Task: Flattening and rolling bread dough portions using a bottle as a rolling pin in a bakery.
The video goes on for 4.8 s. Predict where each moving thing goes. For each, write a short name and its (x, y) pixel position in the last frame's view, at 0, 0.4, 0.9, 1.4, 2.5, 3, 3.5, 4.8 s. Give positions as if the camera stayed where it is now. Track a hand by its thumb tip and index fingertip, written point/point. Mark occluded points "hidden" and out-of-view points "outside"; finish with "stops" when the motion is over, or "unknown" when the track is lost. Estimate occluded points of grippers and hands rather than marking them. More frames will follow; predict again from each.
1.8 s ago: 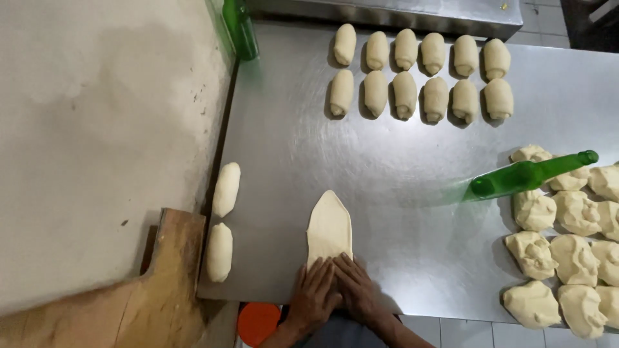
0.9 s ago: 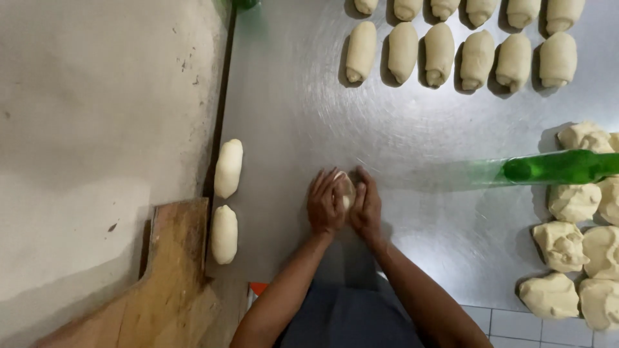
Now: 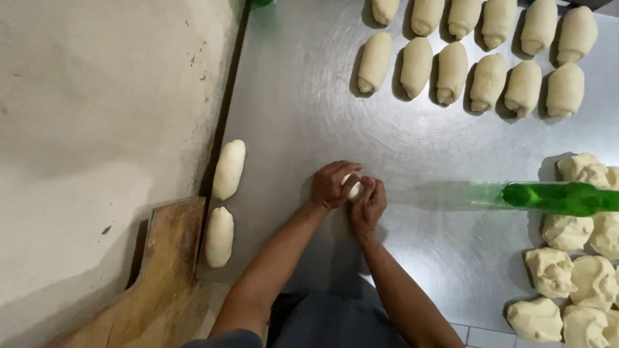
green glass bottle: (566, 198) (566, 198) (566, 198) (566, 198) hidden hidden hidden (467, 276)
pale dough portion: (352, 186) (361, 190) (259, 93) (240, 110) stops
pale dough portion: hidden hidden hidden hidden outside outside outside (416, 244)
left hand: (357, 172)/(357, 164) (362, 205)/(375, 179) (280, 92)/(253, 81) (308, 129)/(278, 97) unknown
right hand: (372, 178)/(361, 176) (376, 206)/(392, 183) (378, 215)/(387, 199) (375, 222)/(384, 207) outside outside outside (460, 271)/(461, 255)

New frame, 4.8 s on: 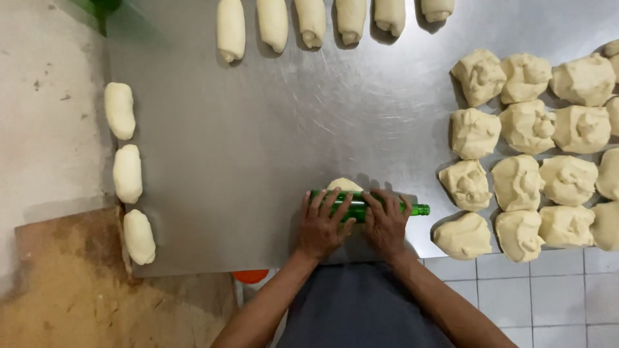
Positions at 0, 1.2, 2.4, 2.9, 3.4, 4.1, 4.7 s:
green glass bottle: (358, 206) (364, 209) (405, 51) hidden hidden (210, 234) (297, 222)
pale dough portion: (344, 191) (342, 169) hidden hidden (344, 185) stops
pale dough portion: outside outside outside outside outside (276, 222) (273, 210)
left hand: (353, 216)/(350, 192) (357, 199)/(339, 175) unknown
right hand: (368, 204)/(364, 189) (364, 218)/(364, 194) outside outside outside (270, 232)/(279, 206) (295, 222)/(291, 207)

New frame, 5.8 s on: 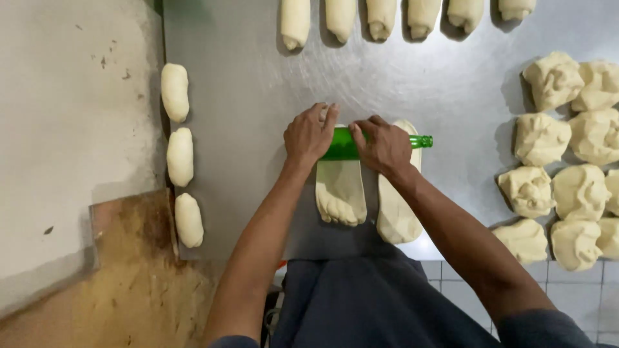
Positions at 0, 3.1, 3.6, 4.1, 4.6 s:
green glass bottle: (353, 143) hidden hidden hidden (235, 273)
pale dough portion: outside outside outside (571, 255) (306, 262)
right hand: (351, 131)/(353, 131) outside outside (599, 236)/(562, 209) (305, 249)/(308, 218)

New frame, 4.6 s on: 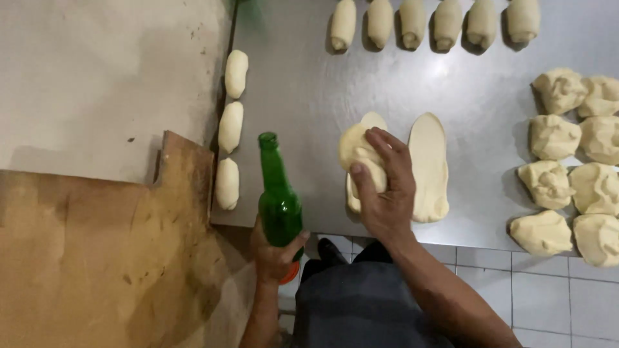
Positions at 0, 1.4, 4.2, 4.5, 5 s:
green glass bottle: (279, 201) (325, 107) (275, 91) stops
pale dough portion: (428, 167) (428, 167) (404, 175) (420, 160) (428, 143)
pale dough portion: (362, 155) (316, 157) (319, 163) stops
left hand: (304, 230)/(288, 210) (316, 110)/(309, 104) (392, 210)/(390, 199) (430, 202)/(417, 193) (429, 166)/(417, 149)
right hand: (352, 167)/(358, 140) (326, 113)/(324, 105) (407, 214)/(408, 207) (421, 203)/(427, 189) (439, 166)/(440, 152)

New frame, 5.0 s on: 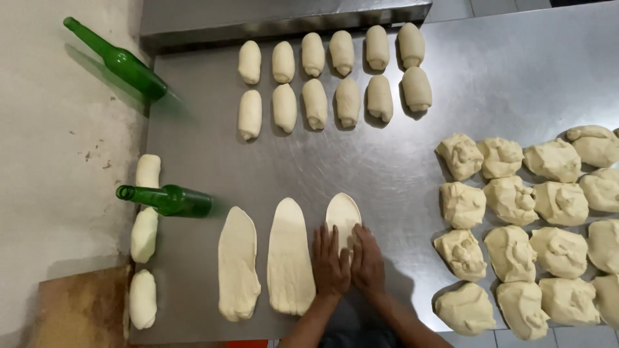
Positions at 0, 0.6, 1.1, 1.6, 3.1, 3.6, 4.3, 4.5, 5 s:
pale dough portion: (343, 222) (344, 209) (346, 201) (343, 196) (173, 278) (175, 287) stops
pale dough portion: (290, 257) (290, 257) (290, 257) (290, 257) (290, 257) (294, 250) (290, 229) (296, 235) (294, 218)
left hand: (346, 248)/(336, 228) (338, 213)/(337, 200) (339, 199)/(340, 193) (342, 200)/(339, 193) (193, 280)/(160, 270) (285, 315)/(288, 285) (297, 256)/(292, 232) (279, 238)/(284, 226) (277, 216)/(282, 206)
right hand: (358, 245)/(358, 229) (359, 208)/(355, 197) (358, 195)/(351, 193) (353, 184)/(345, 179) (331, 253)/(333, 246) (305, 310)/(297, 287) (299, 256)/(301, 237) (314, 237)/(312, 227) (314, 203)/(310, 195)

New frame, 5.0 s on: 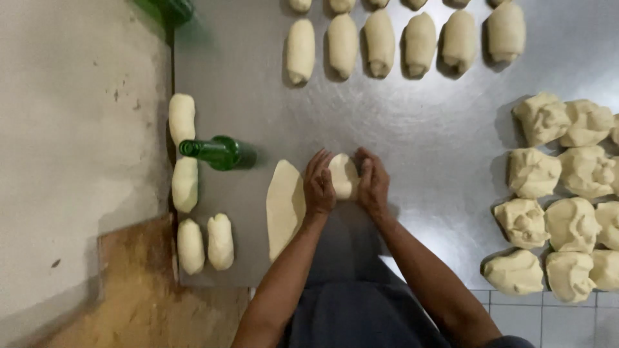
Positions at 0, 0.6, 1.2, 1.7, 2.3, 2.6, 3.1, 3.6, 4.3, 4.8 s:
green glass bottle: (221, 153) (221, 153) (221, 153) (218, 145) (443, 165) (462, 174) stops
pale dough portion: (343, 178) (344, 160) (345, 165) (302, 217) (225, 163) (225, 170) stops
pale dough portion: (284, 208) (284, 208) (284, 208) (284, 208) (284, 208) (290, 209) (293, 201) (291, 189) (293, 196) (292, 178)
left hand: (331, 176)/(331, 164) (318, 129)/(326, 127) (353, 172)/(342, 145) (293, 220)/(295, 207) (236, 170)/(202, 162) (292, 249)/(276, 225) (284, 256)/(280, 238) (291, 235)/(276, 224) (286, 235)/(274, 211) (260, 167)/(271, 157)
right hand: (368, 163)/(361, 154) (372, 120)/(359, 117) (312, 120)/(310, 110) (215, 170)/(210, 128) (423, 163)/(463, 147) (435, 183)/(490, 174) (300, 257)/(296, 237) (293, 231)/(297, 217) (296, 228)/(299, 214) (310, 164)/(303, 158)

